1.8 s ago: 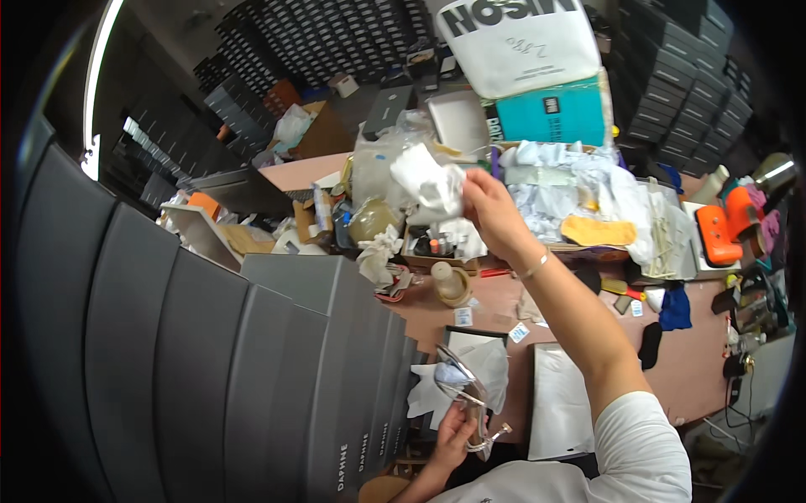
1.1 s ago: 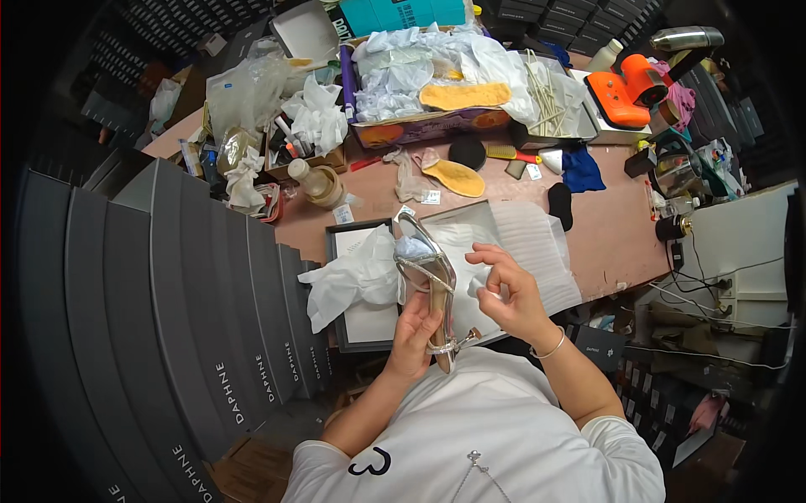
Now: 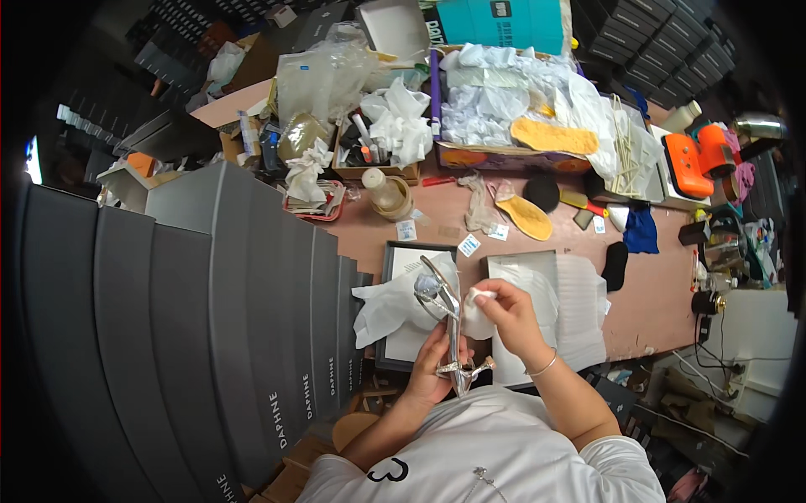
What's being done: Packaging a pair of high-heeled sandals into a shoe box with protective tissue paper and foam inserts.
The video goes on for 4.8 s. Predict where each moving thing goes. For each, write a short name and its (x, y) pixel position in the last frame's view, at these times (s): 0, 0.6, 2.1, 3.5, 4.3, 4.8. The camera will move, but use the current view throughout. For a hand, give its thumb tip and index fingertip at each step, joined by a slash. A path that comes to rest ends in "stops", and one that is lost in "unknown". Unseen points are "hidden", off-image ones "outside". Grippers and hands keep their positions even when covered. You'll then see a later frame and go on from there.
silver high-heeled sandal: (450, 321) (424, 325) (470, 372) (504, 378) stops
small white wiping cloth: (477, 314) (430, 184) (525, 402) (548, 401) (542, 397) (563, 379)
left hand: (446, 335)/(457, 318) (423, 343)/(431, 324) (460, 377)/(487, 369) (498, 390)/(514, 379) (500, 382)/(518, 381) (504, 393)/(518, 382)
right hand: (476, 301)/(472, 292) (383, 192)/(373, 180) (527, 386)/(529, 378) (512, 414)/(514, 408) (541, 400)/(547, 392) (533, 398)/(537, 391)

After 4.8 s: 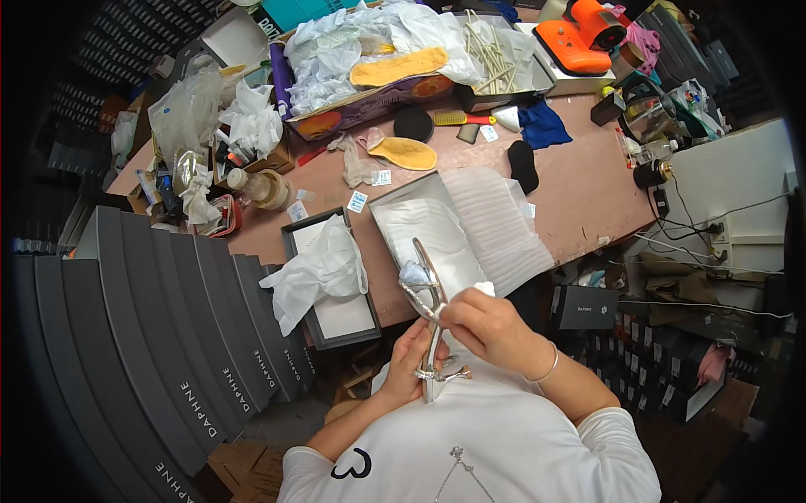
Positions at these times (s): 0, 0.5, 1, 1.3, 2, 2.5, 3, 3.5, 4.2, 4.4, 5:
silver high-heeled sandal: (429, 314) (435, 315) (429, 307) (414, 303) (415, 367) (414, 377) (418, 380) (420, 381) (421, 377) (421, 378) (407, 358)
small white wiping cloth: (476, 294) (444, 283) (476, 303) (461, 243) (485, 313) (480, 330) (482, 315) (506, 310) (484, 302) (506, 311) (467, 314)
left hand: (426, 331)/(442, 316) (425, 328)/(443, 315) (420, 324)/(440, 308) (409, 335)/(391, 291) (429, 333)/(432, 331) (433, 344)/(431, 307) (439, 349)/(435, 311) (443, 352)/(440, 310) (448, 353)/(444, 305) (449, 350)/(443, 305) (414, 321)/(416, 298)
right hand: (450, 326)/(447, 316) (446, 285)/(447, 276) (483, 273)/(477, 266) (458, 232)/(455, 226) (481, 299)/(480, 291) (466, 350)/(461, 338) (465, 354)/(454, 343) (471, 341)/(462, 331) (466, 348)/(461, 345) (464, 346)/(455, 336) (469, 318)/(466, 311)

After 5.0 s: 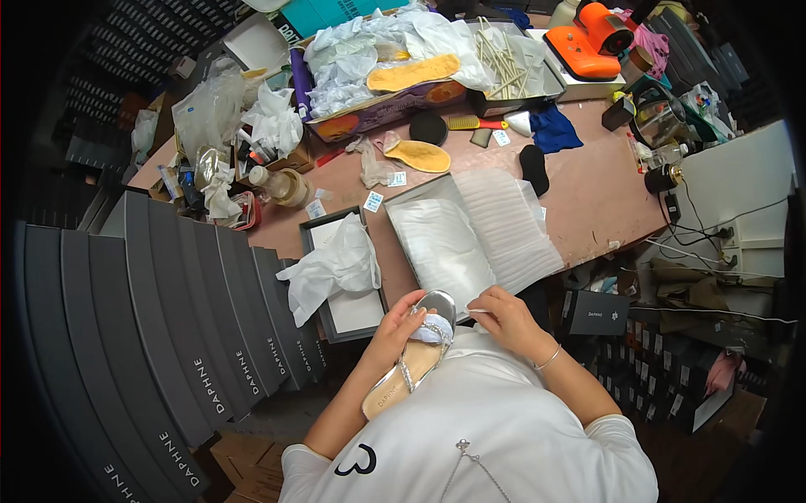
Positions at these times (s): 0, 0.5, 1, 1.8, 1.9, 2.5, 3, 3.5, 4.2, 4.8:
silver high-heeled sandal: (416, 352) (400, 346) (392, 329) (432, 278) (443, 269) (474, 248) (466, 258) (460, 279) (416, 258) (370, 287)
small white wiping cloth: (477, 314) (477, 315) (474, 305) (395, 136) stops
white tissue shoe bag: (331, 267) (331, 267) (331, 267) (331, 267) (331, 267) (329, 280) (336, 252) (377, 252) (371, 241) (347, 285)
left hand: (424, 316)/(426, 295) (399, 333)/(401, 298) (384, 308)/(378, 279) (369, 295)/(345, 270) (362, 294)/(338, 270) (336, 267)/(336, 264) (320, 251)/(314, 244) (370, 268)/(377, 261) (382, 312)/(384, 300) (343, 302)/(347, 295)
right hand: (476, 315)/(474, 308) (471, 319)/(469, 312) (461, 299)/(457, 289) (459, 318)/(440, 274) (471, 316)/(453, 271) (514, 256)/(484, 242) (498, 274)/(468, 248) (500, 306)/(464, 274) (409, 273)/(401, 264) (380, 298)/(383, 273)

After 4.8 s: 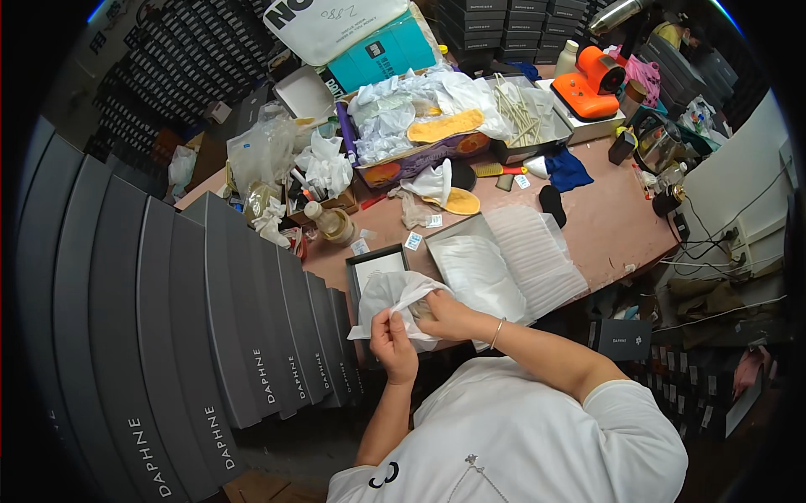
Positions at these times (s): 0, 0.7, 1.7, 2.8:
silver high-heeled sandal: (413, 312) (443, 299) (477, 268) hidden
white tissue shoe bag: (394, 306) (437, 296) (477, 268) hidden
dark gray shoe box lid: (382, 289) (382, 289) (382, 289) (482, 278)
left hand: (393, 316)/(396, 312) (389, 345)/(391, 327) (493, 290)/(486, 288) (460, 303)/(446, 292)
right hand: (422, 321)/(424, 300) (419, 335)/(404, 313) (497, 311)/(501, 280) (502, 275)/(507, 272)

